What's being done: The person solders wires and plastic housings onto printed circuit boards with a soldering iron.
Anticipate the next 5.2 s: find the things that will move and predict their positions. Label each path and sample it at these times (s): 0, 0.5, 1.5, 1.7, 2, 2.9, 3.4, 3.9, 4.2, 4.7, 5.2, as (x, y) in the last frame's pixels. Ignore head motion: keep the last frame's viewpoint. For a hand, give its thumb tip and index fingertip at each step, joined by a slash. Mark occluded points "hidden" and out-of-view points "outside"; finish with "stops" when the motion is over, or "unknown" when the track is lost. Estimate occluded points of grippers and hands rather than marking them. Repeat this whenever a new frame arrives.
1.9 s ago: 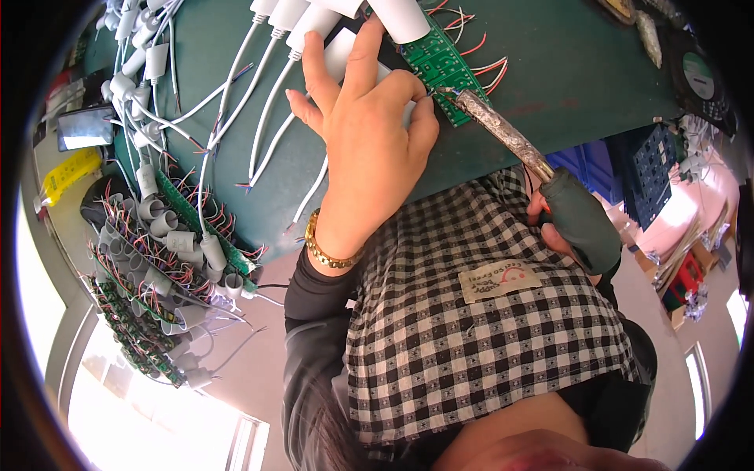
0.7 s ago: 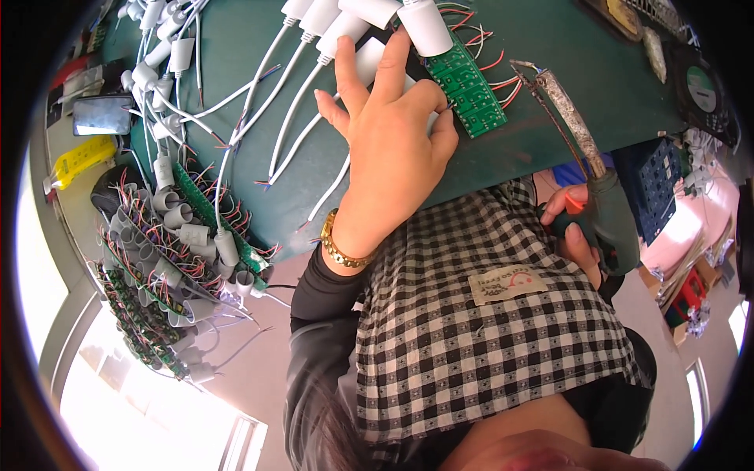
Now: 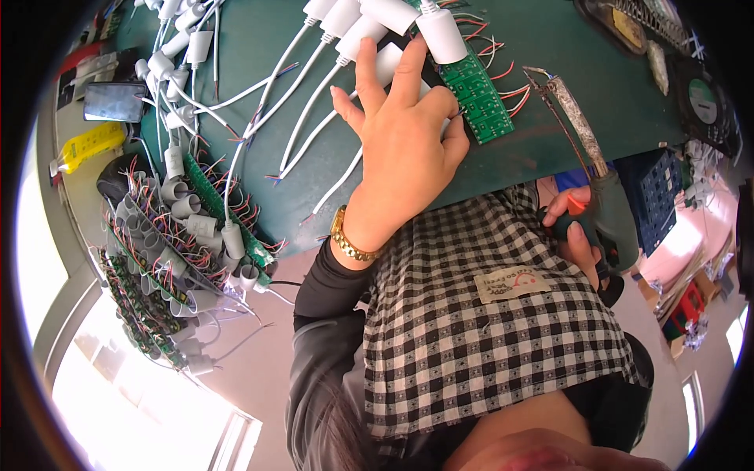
green soldering gun: (606, 188) (615, 180) (614, 178) (615, 177) (614, 190) (584, 215) (562, 216) (588, 229) (605, 222) (585, 213) (562, 218)
white lamp socket with cable: hidden hidden (303, 148) (413, 192) (417, 154) (414, 147) (426, 145) (436, 149) (434, 143) (426, 142) (432, 142)
left hand: (444, 120)/(446, 116) (480, 174)/(452, 108) (327, 154)/(295, 129) (444, 209)/(448, 196) (445, 171)/(463, 152) (435, 143)/(438, 137) (438, 140)/(444, 132) (445, 136)/(450, 130) (442, 133)/(448, 129) (447, 135)/(446, 135) (450, 135)/(450, 139)
right hand: (570, 226)/(576, 188) (583, 219)/(585, 184) (586, 216)/(585, 178) (589, 220)/(588, 182) (583, 226)/(586, 190) (563, 242)/(558, 212) (547, 227)/(542, 222) (553, 249)/(553, 229) (571, 249)/(570, 217) (562, 247)/(557, 212) (544, 225)/(542, 219)

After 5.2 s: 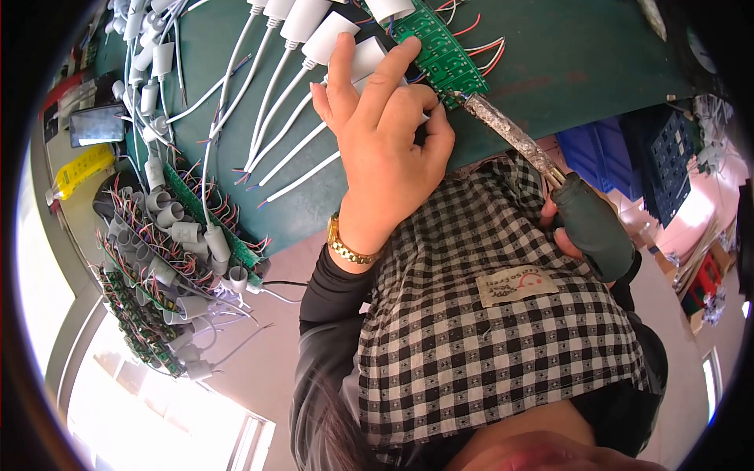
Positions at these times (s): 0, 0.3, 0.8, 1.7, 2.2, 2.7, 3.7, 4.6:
green soldering gun: (571, 195) (565, 198) (625, 187) hidden (664, 22) (675, 57) stops
white lamp socket with cable: (418, 120) (422, 120) (416, 124) (435, 129) (448, 136) (462, 134) (528, 185) (528, 185)
left hand: (430, 108)/(428, 112) (429, 107)/(428, 112) (425, 106)/(426, 108) (420, 108)/(423, 109) (425, 103)/(424, 106) (431, 111)/(429, 88) (308, 0)/outside (201, 30)/(210, 45)
right hand: (552, 204)/(549, 198) (545, 210)/(546, 197) (585, 222)/(589, 181) (713, 134)/(683, 74) (665, 28)/outside (621, 100)/(637, 81) (668, 153)/(681, 158) (675, 100)/(681, 100)

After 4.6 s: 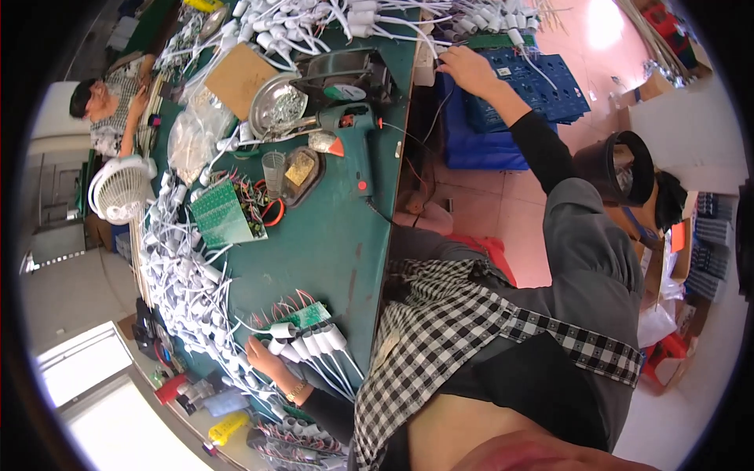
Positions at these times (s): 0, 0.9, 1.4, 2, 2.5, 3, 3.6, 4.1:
green circuit board strip with wires and sockets: (295, 321) (295, 321) (295, 321) (295, 321) (295, 321) (318, 361) (334, 394) outside
white lamp socket with cable: (333, 337) (333, 337) (333, 337) (333, 337) (333, 337) (355, 350) outside outside
left hand: (249, 337)/(259, 340) (251, 346)/(263, 352) (261, 351)/(269, 356) (265, 348)/(271, 351) (265, 337)/(270, 342) (314, 381)/(301, 386) (327, 431)/(306, 432) outside
right hand: (441, 68)/(442, 57) (451, 69)/(453, 62) (450, 76)/(455, 70) (448, 68)/(456, 61) (455, 63)/(452, 59) (410, 255)/(401, 242) (364, 239)/(345, 217) (395, 237)/(368, 219)

